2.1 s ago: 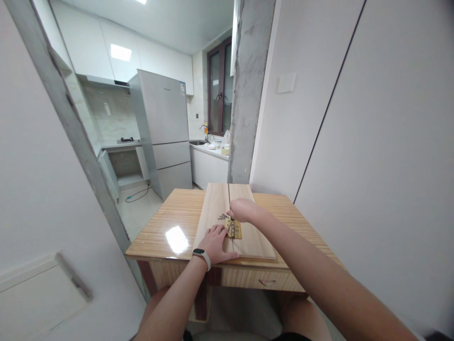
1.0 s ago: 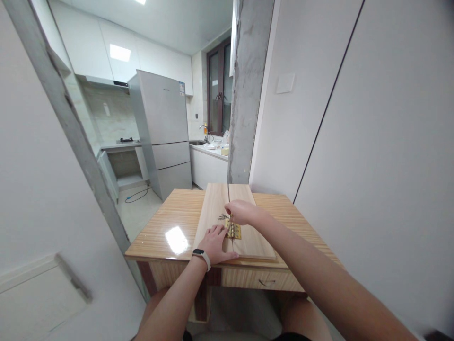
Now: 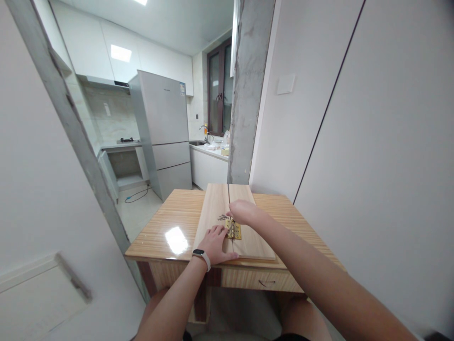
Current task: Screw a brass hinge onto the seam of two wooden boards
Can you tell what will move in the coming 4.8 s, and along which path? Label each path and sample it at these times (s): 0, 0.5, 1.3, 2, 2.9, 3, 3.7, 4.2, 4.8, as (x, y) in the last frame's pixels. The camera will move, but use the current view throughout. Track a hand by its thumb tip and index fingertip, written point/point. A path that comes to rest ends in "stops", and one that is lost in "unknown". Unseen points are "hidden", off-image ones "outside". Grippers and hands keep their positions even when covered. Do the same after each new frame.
yellow and black screwdriver: (231, 215) (232, 217) (227, 226) (224, 230) (224, 213) (224, 214) (248, 207) (252, 219) (244, 220)
right hand: (227, 216)/(234, 214) (237, 220)/(236, 216) (228, 230)/(232, 231) (228, 235)/(229, 234) (227, 218)/(226, 218) (227, 218)/(226, 218) (248, 207)/(251, 205) (259, 205)/(254, 209) (248, 206)/(243, 215)

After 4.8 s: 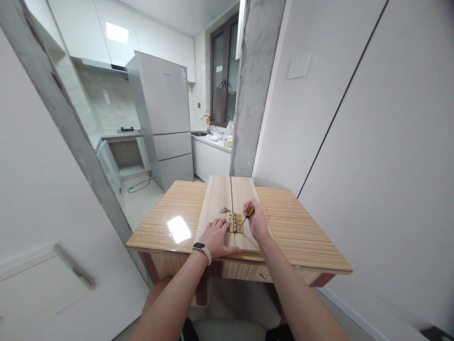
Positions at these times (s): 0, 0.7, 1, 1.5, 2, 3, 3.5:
yellow and black screwdriver: (248, 215) (242, 215) (238, 214) (239, 211) stops
right hand: (252, 200)/(247, 210) (240, 200)/(240, 212) (238, 196)/(239, 211) (238, 201)/(240, 211) (242, 201)/(240, 210) (241, 204)/(240, 212) (246, 199)/(241, 206)

